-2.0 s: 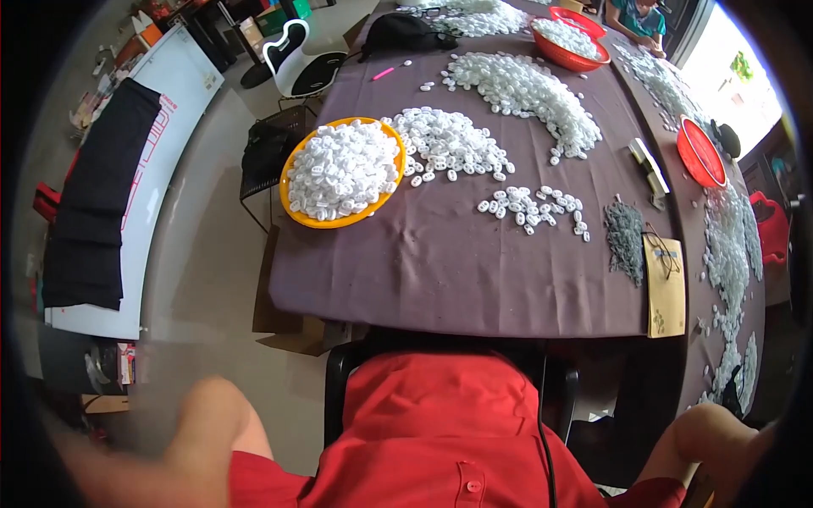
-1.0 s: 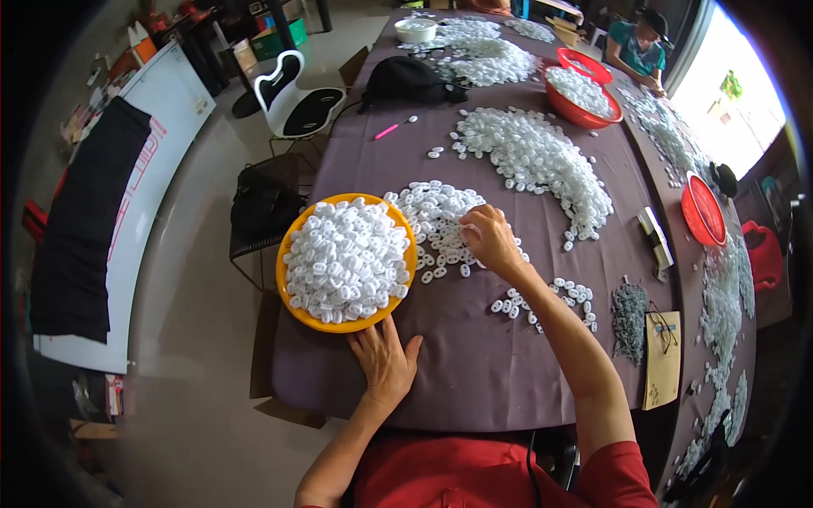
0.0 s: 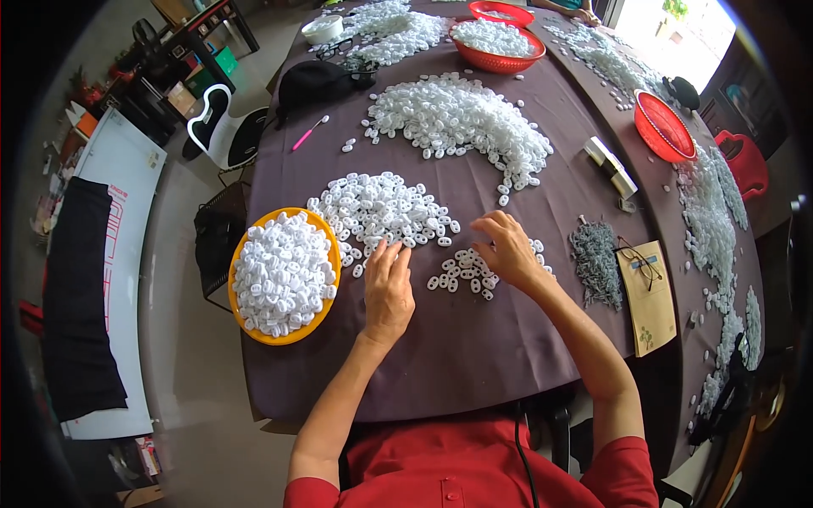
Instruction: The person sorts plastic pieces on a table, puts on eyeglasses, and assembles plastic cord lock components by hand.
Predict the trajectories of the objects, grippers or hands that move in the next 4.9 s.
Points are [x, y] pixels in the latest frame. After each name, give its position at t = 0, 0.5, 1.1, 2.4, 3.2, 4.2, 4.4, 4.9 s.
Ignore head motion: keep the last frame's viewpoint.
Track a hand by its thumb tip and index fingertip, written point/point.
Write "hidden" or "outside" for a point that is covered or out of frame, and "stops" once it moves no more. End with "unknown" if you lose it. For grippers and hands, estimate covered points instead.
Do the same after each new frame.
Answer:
bunch of white plastic pieces: hidden hidden hidden hidden [492, 175] [507, 268] [505, 271] [503, 272]
left hand: [405, 270]/[407, 250] [383, 299]/[377, 278] [417, 301]/[414, 279] [380, 118]/[353, 123] [483, 143]/[471, 138] [514, 254]/[498, 216] [489, 241]/[488, 216] [438, 201]/[446, 191]
right hand: [476, 246]/[474, 223] [412, 248]/[405, 208] [456, 235]/[451, 227] [514, 171]/[544, 145] [500, 153]/[506, 141] [513, 263]/[508, 234] [516, 264]/[510, 234] [529, 239]/[517, 212]

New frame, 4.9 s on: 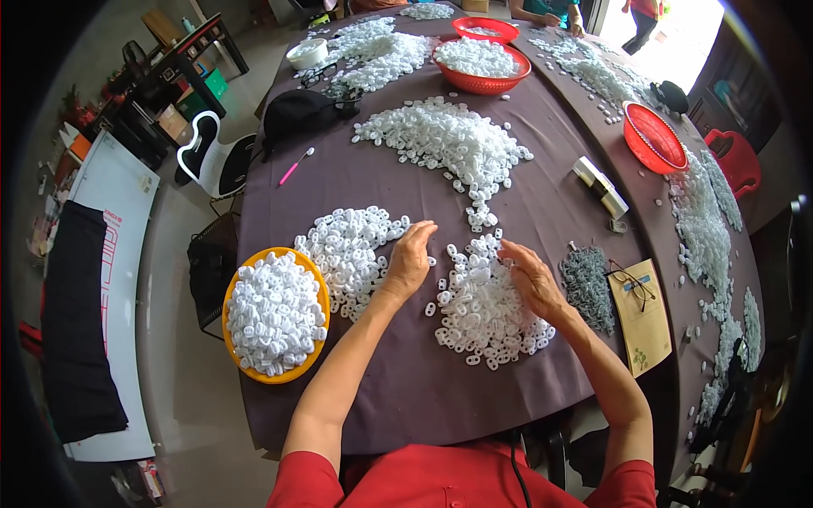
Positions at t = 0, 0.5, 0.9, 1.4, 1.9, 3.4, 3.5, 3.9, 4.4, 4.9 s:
large heap of white plastic pieces: [445, 140] [445, 140] [445, 140] [452, 140] [451, 147] [480, 192] [479, 190] [481, 191] stops
left hand: [425, 236]/[433, 225] [411, 191]/[418, 183] [357, 133]/[346, 127] [385, 125]/[381, 122] [386, 111]/[379, 108] [464, 136]/[462, 137] [457, 131]/[456, 131] [377, 149]/[377, 150] [424, 141]/[424, 143] [438, 152]/[435, 149]
right hand: [518, 270]/[506, 243] [516, 212]/[513, 194] [505, 193]/[511, 177] [500, 194]/[507, 177] [508, 128]/[513, 125] [488, 150]/[484, 149] [492, 147]/[487, 146] [524, 159]/[524, 149] [499, 119]/[503, 111] [470, 149]/[468, 143]

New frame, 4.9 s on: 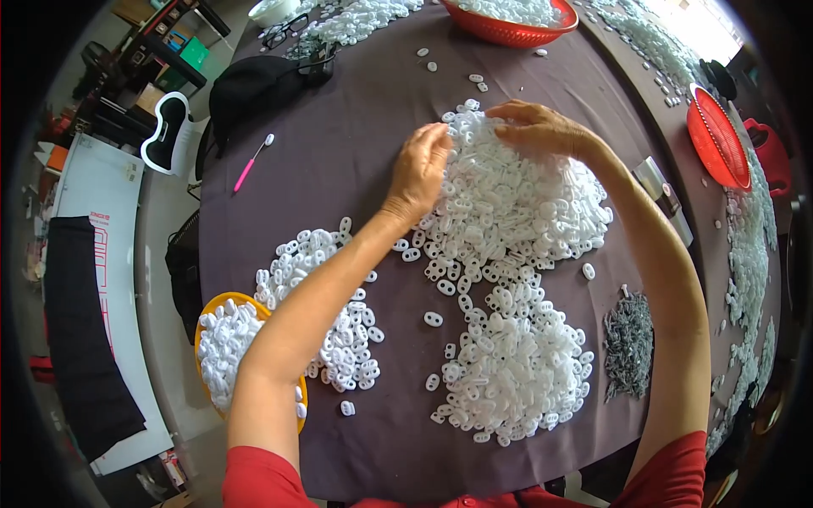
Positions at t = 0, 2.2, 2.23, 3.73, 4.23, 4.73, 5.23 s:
thin-framed eyeglasses: [677, 342] [677, 342] [677, 342] [646, 438] outside outside hidden
large heap of white plastic pieces: [514, 197] [505, 175] stops
bunch of white plastic pieces: [516, 368] [506, 382] [509, 381] [506, 392] stops
left hand: [447, 135]/[444, 126] [429, 336]/[440, 317] [422, 336]/[434, 317] [525, 451]/[539, 441] [435, 491]/[435, 486] outside unknown
right hand: [496, 130]/[491, 115] [527, 379]/[522, 377] [532, 379]/[527, 379] [701, 415]/[704, 415] outside outside unknown

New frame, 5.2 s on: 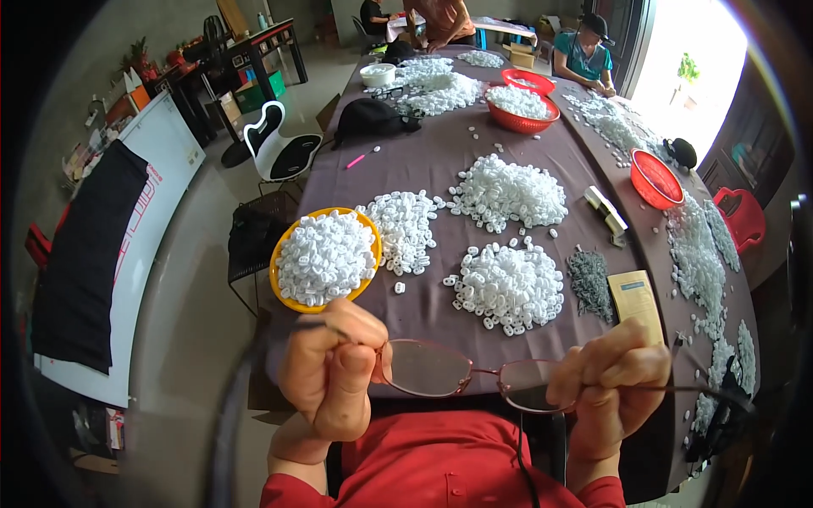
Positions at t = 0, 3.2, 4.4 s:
left hand: [357, 353]/[364, 331] outside/[348, 500] [374, 316]/[374, 305]
right hand: [588, 391]/[607, 376] [688, 470]/[712, 450] [531, 346]/[527, 338]

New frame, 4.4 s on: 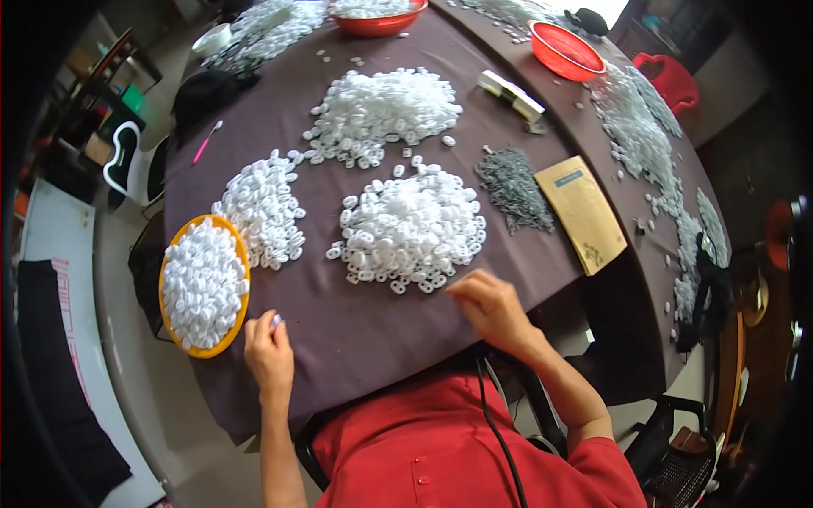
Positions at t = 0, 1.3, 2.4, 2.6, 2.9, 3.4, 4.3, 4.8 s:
left hand: [278, 325]/[272, 313] [291, 331]/[284, 314] [295, 330]/[291, 317] [294, 331]/[291, 317] [294, 331]/[291, 318] [296, 333]/[294, 320] [322, 317]/[321, 306] [331, 314]/[333, 305]
right hand: [463, 298]/[456, 292] [536, 237]/[537, 231] [603, 260]/[595, 239] [600, 255]/[594, 237] [600, 251]/[593, 235] [601, 253]/[595, 234] [556, 175]/[556, 170] [545, 129]/[547, 132]

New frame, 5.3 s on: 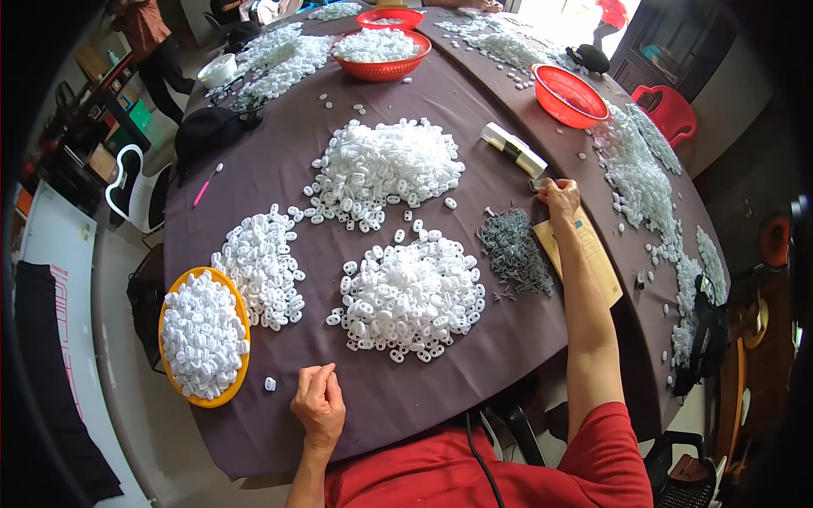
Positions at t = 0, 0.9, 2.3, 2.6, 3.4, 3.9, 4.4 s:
white plastic cord lock piece: hidden hidden hidden hidden [357, 355] [390, 391] [399, 385]
left hand: [331, 376]/[332, 368] [331, 377]/[332, 370] [333, 371]/[334, 363] [336, 361]/[335, 355] [360, 357]/[354, 359] [384, 391]/[387, 384] [393, 387]/[399, 383]
right hand: [549, 177]/[552, 182] [541, 177]/[549, 176] [521, 291]/[525, 290] [506, 305]/[507, 304] [420, 351]/[416, 346] [413, 379]/[407, 370] [405, 387]/[406, 370]

